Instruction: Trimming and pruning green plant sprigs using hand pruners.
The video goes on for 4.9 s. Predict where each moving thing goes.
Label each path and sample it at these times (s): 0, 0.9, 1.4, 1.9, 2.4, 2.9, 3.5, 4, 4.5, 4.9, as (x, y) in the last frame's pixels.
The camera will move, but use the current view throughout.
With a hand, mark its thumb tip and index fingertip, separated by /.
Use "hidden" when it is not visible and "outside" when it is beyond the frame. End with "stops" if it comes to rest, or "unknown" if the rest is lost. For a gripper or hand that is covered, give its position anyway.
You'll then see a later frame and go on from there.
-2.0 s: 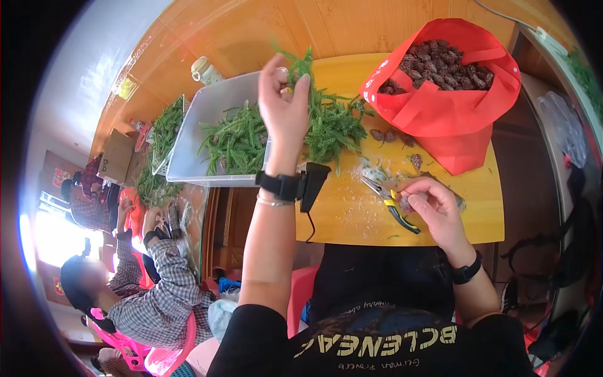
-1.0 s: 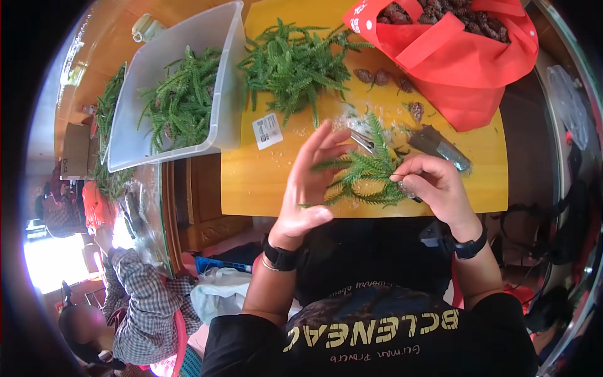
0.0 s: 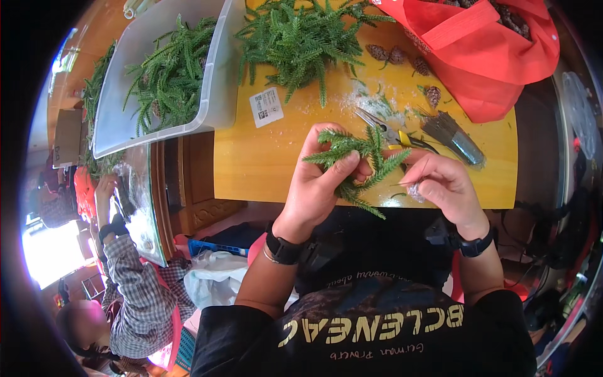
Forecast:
green pine sprig: (363, 164) (369, 171) (376, 171) (393, 189) (387, 187) (373, 182) (374, 189) (372, 195) stops
small frosted pine cone: (416, 191) (418, 193) (407, 212) (415, 208) (431, 200) (400, 200) (401, 202) (404, 203) (410, 201) (413, 200)
left hand: (356, 157)/(348, 136) (370, 179)/(361, 172) (379, 190)/(379, 187) (389, 203)/(387, 173) (375, 187)/(379, 151) (378, 181)/(381, 155) (374, 179)/(380, 165) (358, 166)/(373, 165) (360, 183)/(376, 171) (362, 187)/(378, 173)
right hand: (421, 187)/(406, 186) (435, 186)/(419, 185) (411, 208)/(401, 205) (414, 204)/(407, 199) (438, 192)/(425, 194) (399, 205)/(395, 194) (400, 210)/(396, 199) (402, 211)/(399, 198) (407, 209)/(402, 199) (410, 208)/(406, 197)

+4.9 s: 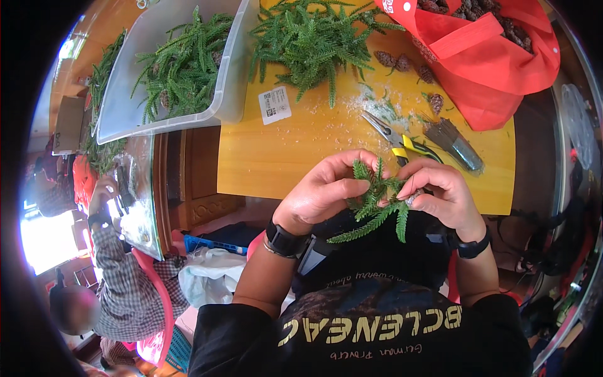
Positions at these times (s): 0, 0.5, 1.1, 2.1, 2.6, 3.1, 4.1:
green pine sprig: (377, 194) (377, 196) (378, 195) (393, 169) (395, 164) (391, 171) (382, 183)
small frosted pine cone: (413, 200) (414, 198) hidden (424, 188) (423, 189) (418, 190) (414, 187)
left hand: (364, 184)/(380, 172) (364, 186)/(379, 168) (364, 181)/(380, 163) (377, 182)/(379, 179) (374, 196)/(379, 190) (373, 183)/(371, 178) (374, 175)/(385, 149)

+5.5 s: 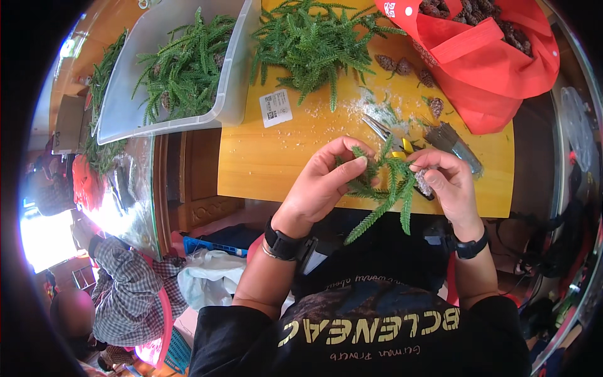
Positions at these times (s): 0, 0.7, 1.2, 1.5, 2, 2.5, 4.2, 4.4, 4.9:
small frosted pine cone: (423, 182) (416, 186) (424, 176) (424, 175) (433, 192) (417, 191) (401, 183) stops
left hand: (361, 162)/(367, 153) (390, 187)/(369, 164) (376, 173)/(369, 160) (372, 170)/(369, 158) (369, 167)/(363, 157) (368, 165)/(362, 151) (384, 181)/(379, 167) (384, 179)/(379, 165) (390, 187)/(385, 172)
right hand: (425, 173)/(413, 170) (420, 178)/(408, 174) (426, 168)/(414, 162) (429, 167)/(417, 161) (424, 208)/(431, 178) (405, 205)/(413, 181) (397, 195)/(409, 148) (396, 194)/(405, 158) (401, 189)/(407, 163)

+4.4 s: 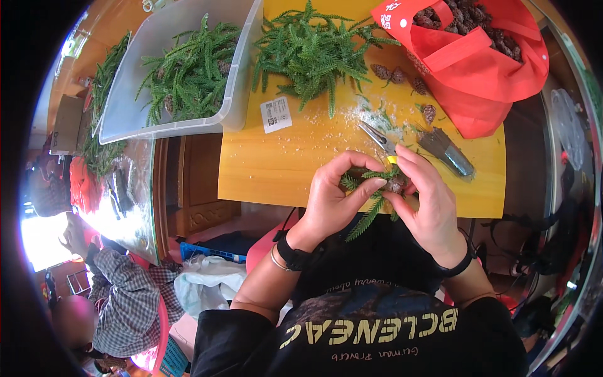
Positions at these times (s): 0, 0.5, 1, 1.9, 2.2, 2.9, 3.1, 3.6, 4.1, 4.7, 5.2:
green pine sprig: (375, 187) (375, 187) (377, 188) (386, 207) (386, 203) (376, 192) (378, 191) (379, 198) (388, 212) stops
small frosted pine cone: (396, 185) (397, 185) (396, 187) (404, 206) (402, 201) (397, 188) (396, 185) (396, 192) (399, 207) (401, 207) (402, 204)
left hand: (379, 181)/(374, 168) (385, 189)/(380, 175) (392, 199)/(385, 179) (394, 214)/(388, 195) (397, 208)/(389, 187) (379, 188)/(379, 176) (386, 191)/(378, 174) (390, 198)/(380, 178) (393, 214)/(388, 189) stops
right hand: (391, 195)/(399, 160) (395, 191)/(401, 165) (394, 195)/(405, 170) (404, 206)/(402, 187) (402, 195)/(409, 187) (394, 170)/(407, 170) (403, 182)/(410, 173) (405, 184)/(405, 179) (413, 196)/(410, 184) (412, 202)/(420, 187) (410, 192)/(420, 183)

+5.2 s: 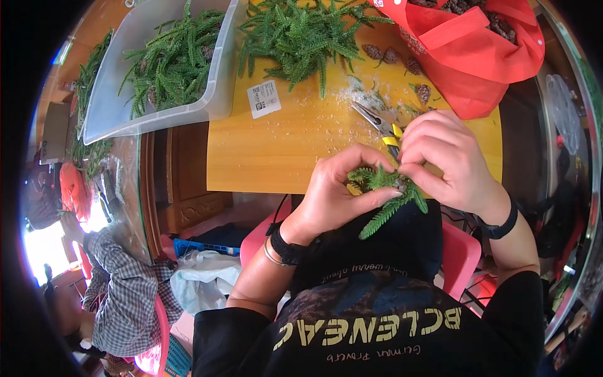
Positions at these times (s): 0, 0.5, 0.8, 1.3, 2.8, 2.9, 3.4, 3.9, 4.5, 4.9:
green pine sprig: (386, 191) (383, 181) (389, 182) (389, 185) (383, 185) (381, 183) (380, 185) (381, 178) (362, 152) (358, 147)
small frosted pine cone: (400, 186) (398, 177) (396, 177) (395, 180) (384, 181) (382, 181) (385, 184) (386, 177) (378, 177) (373, 177)
yellow and black pliers: (391, 134) (391, 134) (391, 134) (391, 134) (470, 174) (465, 181) (455, 180) (451, 182) (421, 191) (447, 170)
left hand: (392, 196)/(385, 170) (389, 183)/(379, 164) (389, 188)/(377, 156) (390, 191)/(384, 159) (372, 185)/(369, 160) (372, 183)/(369, 159) (377, 191)/(373, 163) (381, 185)/(374, 159) (354, 169)/(363, 157) (355, 159)/(342, 137)
right hand: (408, 173)/(418, 164) (410, 163)/(413, 155) (417, 166)/(412, 157) (418, 169)/(415, 156) (477, 216)/(474, 198) (475, 222)/(480, 203) (470, 214)/(479, 202) (468, 213)/(478, 204) (428, 228)/(445, 222) (454, 214)/(448, 192)

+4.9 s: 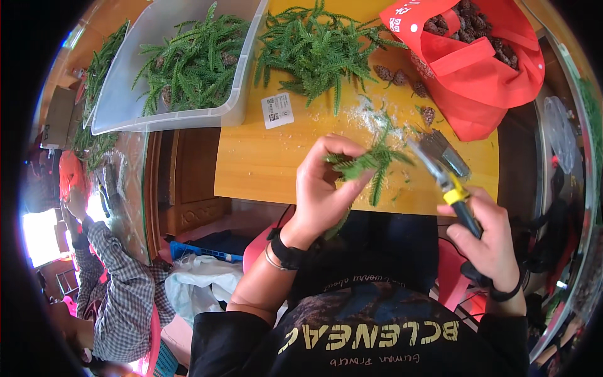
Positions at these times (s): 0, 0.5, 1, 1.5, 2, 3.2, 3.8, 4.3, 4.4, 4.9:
green pine sprig: (371, 164) (380, 195) (387, 210) (389, 206) (389, 221) (389, 223) (396, 214) (393, 228) stops
small frosted pine cone: (384, 192) (379, 191) (393, 203) (391, 209) (390, 214) (391, 218) (395, 221) stops
yellow and black pliers: (450, 188) (398, 154) stops
left hand: (367, 174)/(357, 154) (375, 186)/(371, 161) (388, 204)/(384, 179) (390, 206)/(386, 182) (385, 210)/(386, 184) (391, 219)/(392, 195) (392, 210)/(393, 188) (395, 221)/(396, 198) stops
right hand: (455, 229)/(450, 209) (418, 184)/(421, 171) (409, 194)/(411, 174) (409, 183)/(417, 175) (420, 189)/(413, 183) (425, 198)/(424, 194) (425, 194)/(428, 184) (428, 201)/(428, 196) (430, 199)/(431, 194) (428, 199)/(428, 190)

